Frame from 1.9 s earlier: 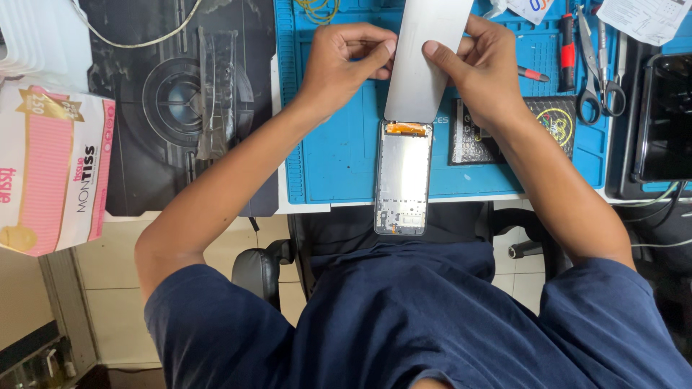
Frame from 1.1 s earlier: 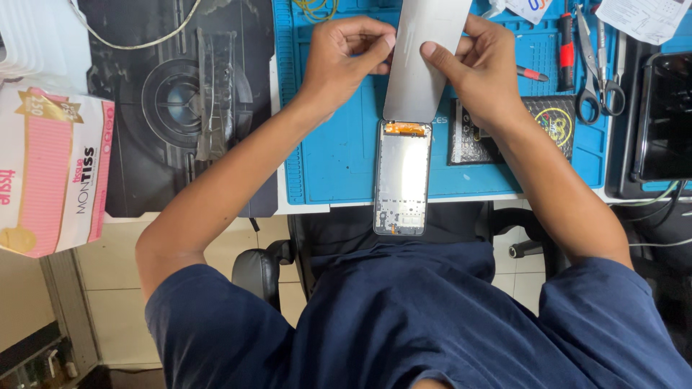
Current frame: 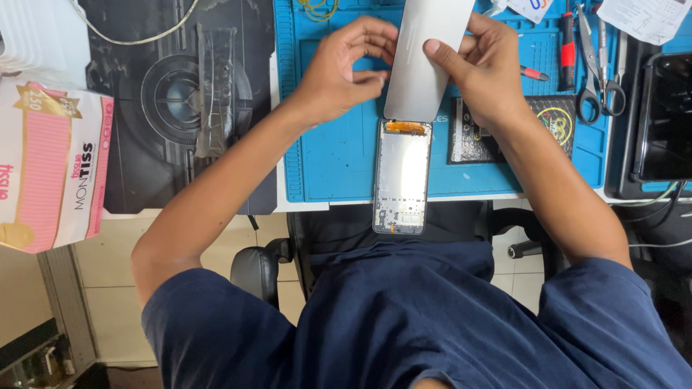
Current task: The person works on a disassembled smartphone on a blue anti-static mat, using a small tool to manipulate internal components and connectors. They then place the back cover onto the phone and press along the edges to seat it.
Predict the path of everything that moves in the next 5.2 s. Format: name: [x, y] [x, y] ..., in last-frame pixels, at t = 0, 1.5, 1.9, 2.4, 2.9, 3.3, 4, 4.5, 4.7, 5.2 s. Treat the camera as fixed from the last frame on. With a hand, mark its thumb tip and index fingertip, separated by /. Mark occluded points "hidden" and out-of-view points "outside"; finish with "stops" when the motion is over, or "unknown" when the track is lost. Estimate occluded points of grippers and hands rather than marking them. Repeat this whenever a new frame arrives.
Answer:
left hand: [384, 78]/[399, 43] [386, 77]/[392, 72] [387, 71]/[393, 71] [388, 78]/[392, 72] [379, 78]/[392, 73] [363, 59]/[363, 75] [387, 87]/[393, 89] [386, 96]/[390, 91] [380, 104]/[387, 94] [367, 63]/[356, 69]

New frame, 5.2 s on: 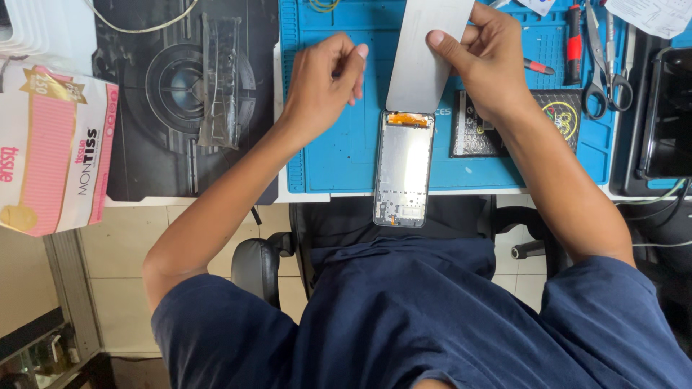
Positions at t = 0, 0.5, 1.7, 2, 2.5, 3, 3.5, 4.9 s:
left hand: [368, 55]/[358, 61] [387, 82]/[391, 89] [379, 102]/[389, 90] [377, 102]/[382, 100] [384, 96]/[387, 101] [382, 105]/[388, 101] [383, 98]/[388, 100] [391, 56]/[395, 62]

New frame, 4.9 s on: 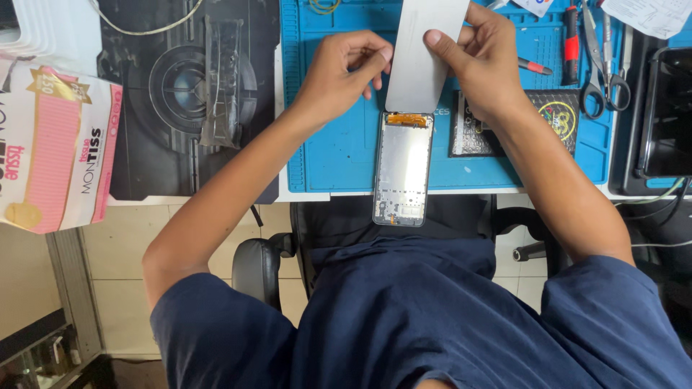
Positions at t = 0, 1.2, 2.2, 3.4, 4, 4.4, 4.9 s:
left hand: [390, 56]/[393, 61] [385, 103]/[393, 58] [382, 23]/[394, 27] [390, 45]/[393, 36] [385, 85]/[388, 80] [384, 98]/[385, 90] [380, 112]/[385, 99]

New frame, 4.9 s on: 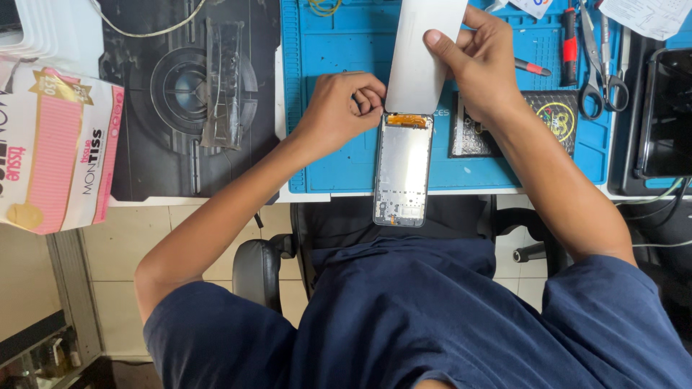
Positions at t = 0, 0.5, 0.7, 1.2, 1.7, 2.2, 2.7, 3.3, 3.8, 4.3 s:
left hand: [379, 112]/[384, 99] [383, 116]/[388, 89] [382, 114]/[387, 90] [376, 65]/[385, 61] outside outside outside [391, 42]/[394, 31] [385, 83]/[387, 72] [381, 102]/[384, 89]

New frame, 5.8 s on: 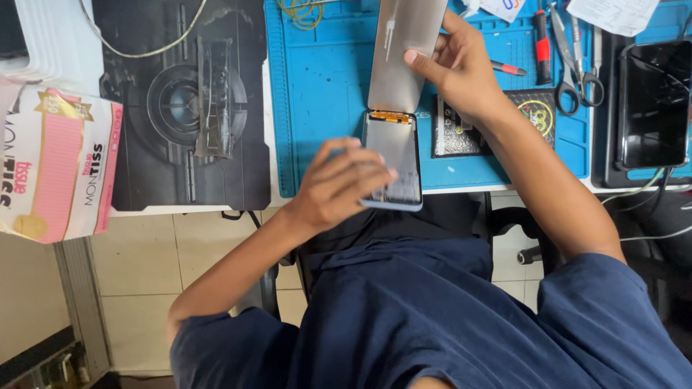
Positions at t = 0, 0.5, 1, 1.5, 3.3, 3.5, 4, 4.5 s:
light blue smartphone body: [391, 162] [415, 98] [392, 60] [379, 41] [424, 91] [432, 115] [394, 177] [379, 188]
phone screen panel with silver back: [404, 45] [413, 20] [415, 8] [413, 25] [426, 87] [436, 113] [398, 176] [389, 185]
left hand: [386, 189]/[390, 170] [454, 115]/[367, 57] [433, 80]/[353, 26] [413, 47]/[401, 10] [386, 32]/[479, 32] [409, 56]/[485, 77] [402, 105]/[459, 148] [364, 99]/[443, 169]
right hand: [407, 56]/[408, 18] [408, 49]/[411, 8] [417, 45]/[421, 17] [419, 64]/[426, 17] [500, 35]/outside [511, 89]/[439, 33] [458, 170]/[415, 104] [437, 185]/[400, 123]

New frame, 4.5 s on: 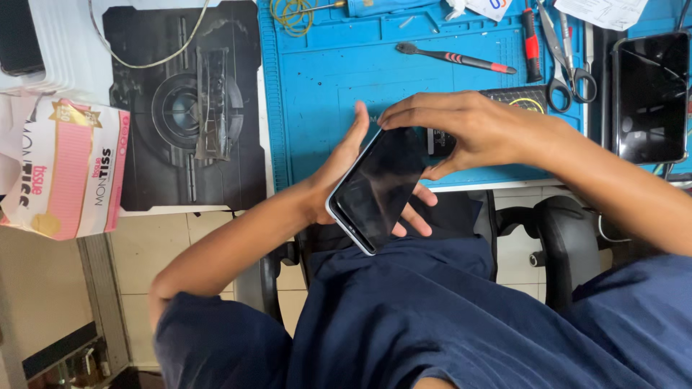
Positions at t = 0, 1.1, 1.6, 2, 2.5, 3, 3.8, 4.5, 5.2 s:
light blue smartphone body: [374, 188] [425, 167] [434, 167] [448, 162] [399, 108] [391, 104] [381, 100] stops
phone screen panel with silver back: [382, 185] [443, 160] [460, 162] [487, 154] hidden hidden hidden hidden hidden
left hand: [354, 104]/[436, 169] [448, 211]/[420, 105] [455, 202]/[425, 109] [462, 191]/[437, 113] [415, 136]/[394, 66] [407, 129]/[384, 66] [396, 123]/[376, 59] [401, 121]/[372, 60] [405, 124]/[373, 63]
right hand: [428, 183]/[388, 124] [423, 187]/[415, 112] [426, 178]/[415, 107] [423, 174]/[397, 128] [478, 44]/[460, 41] [445, 64]/[435, 61] [425, 55]/[424, 62] [423, 60]/[420, 65] [433, 66]/[424, 58]

